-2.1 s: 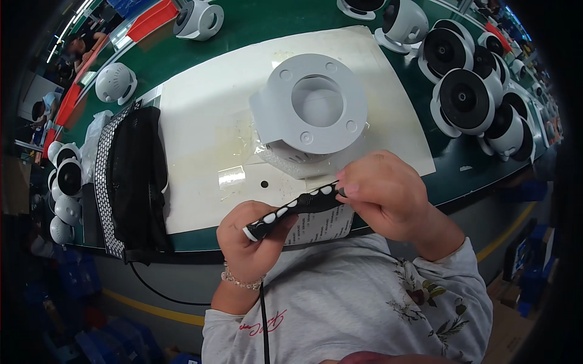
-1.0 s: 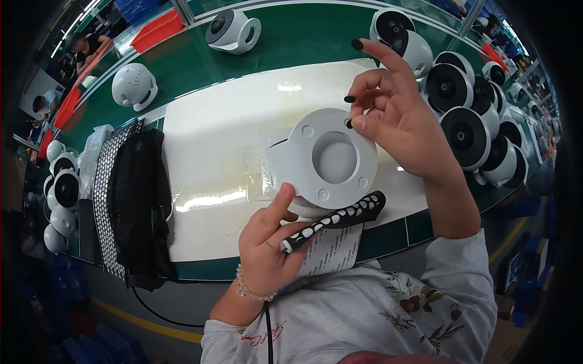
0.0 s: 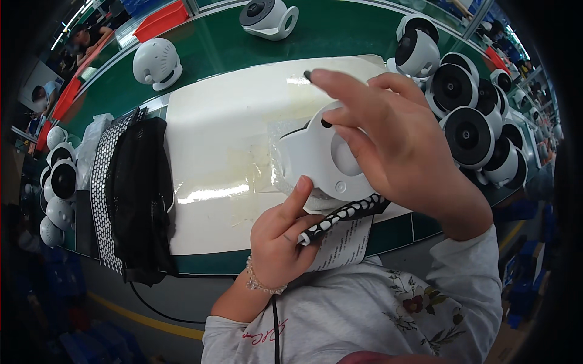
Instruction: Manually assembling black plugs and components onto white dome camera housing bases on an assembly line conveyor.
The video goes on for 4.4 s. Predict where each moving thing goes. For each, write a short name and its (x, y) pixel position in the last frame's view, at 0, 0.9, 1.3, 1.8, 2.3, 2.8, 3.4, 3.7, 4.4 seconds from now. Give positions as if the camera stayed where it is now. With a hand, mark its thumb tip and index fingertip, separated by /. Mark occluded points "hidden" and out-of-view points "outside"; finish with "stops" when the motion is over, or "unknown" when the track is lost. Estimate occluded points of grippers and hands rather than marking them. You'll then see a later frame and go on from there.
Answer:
black adhesive pad sheet: (343, 219) (331, 216) (333, 221) (334, 236) (350, 216) (353, 236) (314, 240) (313, 239) (315, 229)
white dome housing with ring base: (331, 155) (331, 155) (331, 155) (331, 155) (331, 155) (343, 146) (291, 17) (308, 17) (308, 17)
white dome housing with ring base: (269, 17) (269, 17) (269, 17) (269, 17) (269, 17) (269, 17) (269, 17) outside outside
small black round pad: (309, 76) (335, 186) (335, 186) (335, 186) (335, 186) (341, 183) hidden hidden hidden
left hand: (315, 226)/(314, 217) (320, 221)/(314, 216) (323, 229)/(320, 220) (326, 230)/(320, 228) (328, 222)/(319, 219) (323, 241)/(318, 230) (291, 248)/(285, 236) (291, 247)/(285, 235) (291, 239)/(288, 223)
right hand: (357, 131)/(323, 82) (354, 211)/(356, 185) (355, 225)/(356, 211) (353, 247)/(356, 234) (383, 186)/(384, 171) (352, 116)/(344, 100) (291, 50)/(293, 46) (343, 26)/(353, 24) outside

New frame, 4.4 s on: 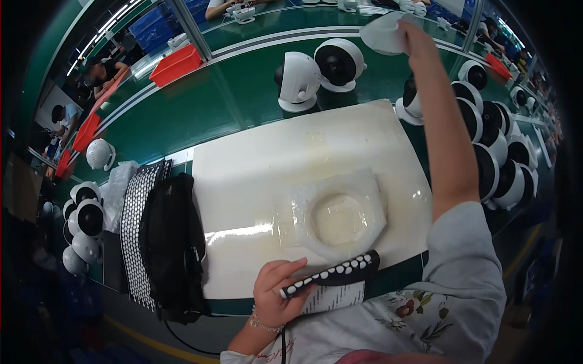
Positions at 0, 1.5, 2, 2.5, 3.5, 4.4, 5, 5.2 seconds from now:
black adhesive pad sheet: (332, 276) (341, 277) (343, 288) (349, 289) (349, 290) (363, 270) stops
white dome housing with ring base: (385, 34) (347, 221) (347, 221) (347, 221) (347, 221) (345, 220) (341, 219) (340, 222)
white dome housing with black face: (299, 80) (362, 95) (393, 117) stops
small black round pad: hidden hidden hidden hidden hidden (371, 177) (348, 214) (342, 216)
small black round pad: hidden hidden hidden hidden hidden (395, 131) (367, 170) (348, 165)
left hand: (311, 284)/(307, 273) (324, 284)/(313, 276) (323, 294)/(317, 279) (329, 297)/(320, 292) (338, 296)/(335, 293) (338, 280)/(338, 269) stops
right hand: (398, 23)/(397, 24) (351, 138)/(352, 123) (373, 298)/(380, 260) (383, 286)/(390, 259) (367, 300)/(374, 302) (380, 199)/(401, 131) (360, 219)/(373, 169) (353, 219)/(350, 169)

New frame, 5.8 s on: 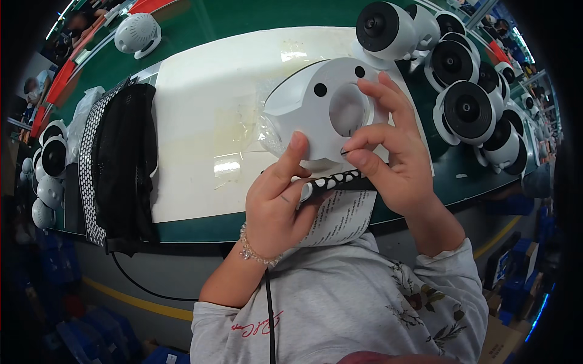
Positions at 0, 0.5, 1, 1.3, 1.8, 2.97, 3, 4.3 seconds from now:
black adhesive pad sheet: (340, 187) (339, 182) (323, 204) (321, 198) (341, 182) (264, 197) (261, 196) (262, 202)
white dome housing with ring base: (323, 111) (327, 110) (327, 110) (327, 110) (327, 110) (324, 41) (316, 33) (339, 2)
white dome housing with ring base: (138, 35) (138, 35) (138, 35) (138, 35) (138, 35) (138, 35) (138, 35) outside
small black round pad: (360, 72) (360, 72) (360, 72) (360, 72) (360, 72) outside outside hidden
small black round pad: (345, 152) (341, 149) (343, 152) (343, 152) (343, 152) (314, 47) (298, 36) hidden
left hand: (318, 194)/(311, 183) (320, 191)/(305, 182) (311, 192)/(306, 180) (310, 193)/(303, 181) (314, 189)/(299, 188) (246, 206)/(231, 186) (244, 205)/(226, 180) (240, 208)/(234, 190)
right hand: (352, 157)/(353, 151) (350, 180)/(357, 153) (327, 193)/(323, 177) (331, 195)/(330, 181) (377, 151)/(381, 145) (315, 1)/(316, 2) outside (244, 2)/outside

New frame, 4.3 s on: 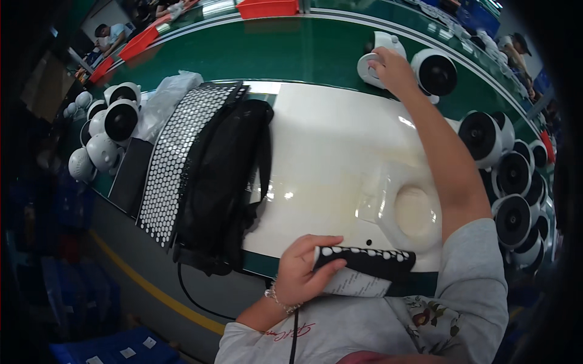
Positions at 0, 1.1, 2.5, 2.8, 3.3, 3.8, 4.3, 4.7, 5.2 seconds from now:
black adhesive pad sheet: (363, 263) (399, 272) (414, 280) (422, 269) (416, 264) (418, 264) (413, 266) (411, 263) (420, 261)
white dome housing with ring base: (381, 57) (440, 210) stops
small black round pad: hidden hidden hidden hidden (459, 158) (444, 186) (441, 190) stops
small black round pad: hidden hidden hidden hidden (488, 130) (460, 140) (447, 176) (438, 241) (438, 239)
left hand: (341, 262)/(340, 246) (384, 282)/(378, 266) (385, 280)/(386, 273) (394, 275)/(399, 266) (389, 266)/(407, 254) (392, 267)/(405, 256) (388, 269)/(406, 259) (396, 263)/(407, 254) (406, 259)/(410, 254)
right hand: (372, 60)/(377, 52) (419, 279)/(432, 262) (432, 282)/(461, 277) (453, 270)/(480, 262) (471, 186)/(489, 134) (453, 192)/(464, 140) (454, 220)/(452, 194) (445, 239)/(444, 236) (434, 261)/(439, 246)

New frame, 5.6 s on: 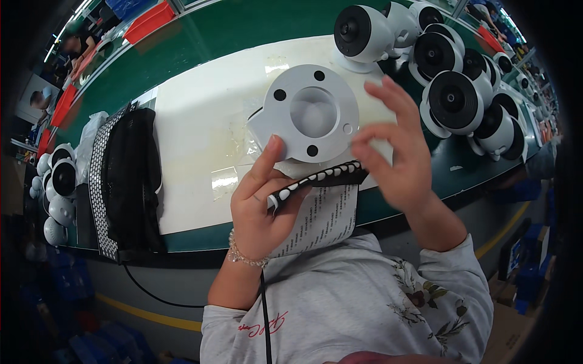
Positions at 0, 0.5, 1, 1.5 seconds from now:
black adhesive pad sheet: (319, 184) (321, 181) (287, 205) (284, 207)
white dome housing with ring base: (306, 118) (306, 118) (290, 70) (261, 15)
small black round pad: (319, 76) (319, 76) (271, 43) hidden
small black round pad: (312, 150) (312, 150) (287, 94) hidden
small black round pad: hidden (348, 129) (335, 83) hidden
left hand: (303, 189)/(293, 182) (302, 189)/(292, 179) (268, 215)/(262, 201) (266, 217)/(260, 204)
right hand: (356, 151)/(355, 144) (367, 140)/(361, 116) (280, 44)/(280, 37) (255, 52)/(264, 44)

